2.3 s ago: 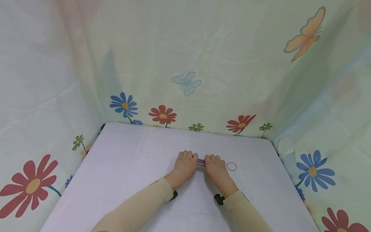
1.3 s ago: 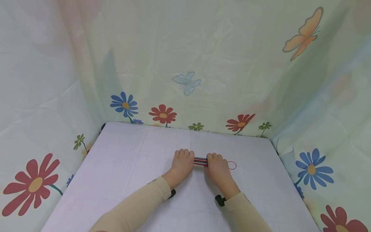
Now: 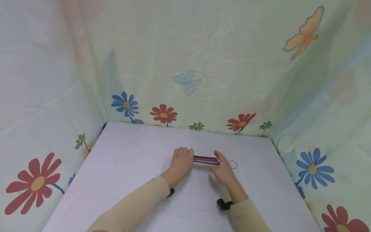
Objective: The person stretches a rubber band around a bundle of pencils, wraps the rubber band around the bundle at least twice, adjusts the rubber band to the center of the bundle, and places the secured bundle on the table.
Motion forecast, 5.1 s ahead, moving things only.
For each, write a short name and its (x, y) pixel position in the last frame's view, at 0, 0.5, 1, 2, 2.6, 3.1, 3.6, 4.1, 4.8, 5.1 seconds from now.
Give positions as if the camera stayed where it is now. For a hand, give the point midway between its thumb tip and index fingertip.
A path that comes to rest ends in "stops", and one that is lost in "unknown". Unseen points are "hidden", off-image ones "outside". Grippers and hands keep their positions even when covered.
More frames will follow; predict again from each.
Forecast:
bundle of colored pencils: (200, 160) (201, 160) (200, 160) (197, 159) (195, 158) stops
right hand: (221, 159) (223, 159) (221, 157) (219, 157) (220, 156) (217, 158) (217, 157) (225, 159) (238, 167) (239, 166)

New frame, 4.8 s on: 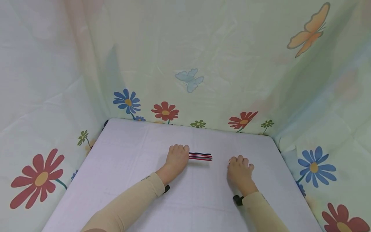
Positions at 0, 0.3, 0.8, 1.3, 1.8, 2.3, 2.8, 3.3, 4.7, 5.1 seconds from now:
red rubber band: hidden hidden hidden (221, 159) (218, 160) (215, 163) (214, 163) (216, 161) (208, 161) (205, 158)
right hand: (239, 165) (241, 164) (235, 164) (229, 159) (230, 161) (225, 160) (224, 159) (227, 156) (215, 163) (208, 166)

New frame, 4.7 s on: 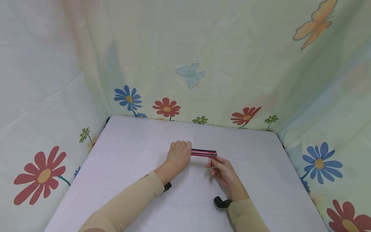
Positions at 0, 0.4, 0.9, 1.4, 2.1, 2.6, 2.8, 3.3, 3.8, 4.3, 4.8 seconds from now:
bundle of colored pencils: (197, 153) (194, 148) (192, 146) (194, 147) (195, 150) (197, 153) (197, 154) (196, 154) (193, 151) stops
right hand: (217, 160) (210, 163) (215, 157) (227, 155) (225, 155) (221, 153) (218, 154) (216, 155) (220, 156) (212, 161) (215, 156)

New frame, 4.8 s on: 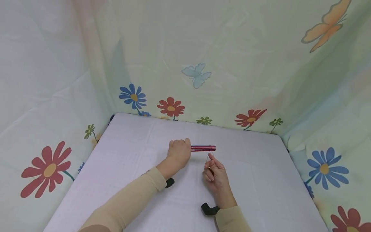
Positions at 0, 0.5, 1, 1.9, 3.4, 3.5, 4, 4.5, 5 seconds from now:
right hand: (219, 157) (229, 153) (229, 153) (223, 152) (214, 150) (214, 148) (217, 152) (221, 155) (215, 155)

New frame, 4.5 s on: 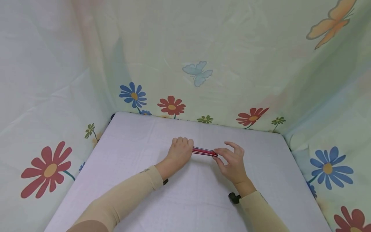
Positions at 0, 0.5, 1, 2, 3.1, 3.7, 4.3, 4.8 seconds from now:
red rubber band: (213, 153) (213, 153) (212, 153) (208, 154) (206, 153) (205, 154) (204, 155) (203, 157)
right hand: (222, 155) (216, 155) (221, 154) (217, 155) (216, 154) (208, 156) (213, 156) (209, 157)

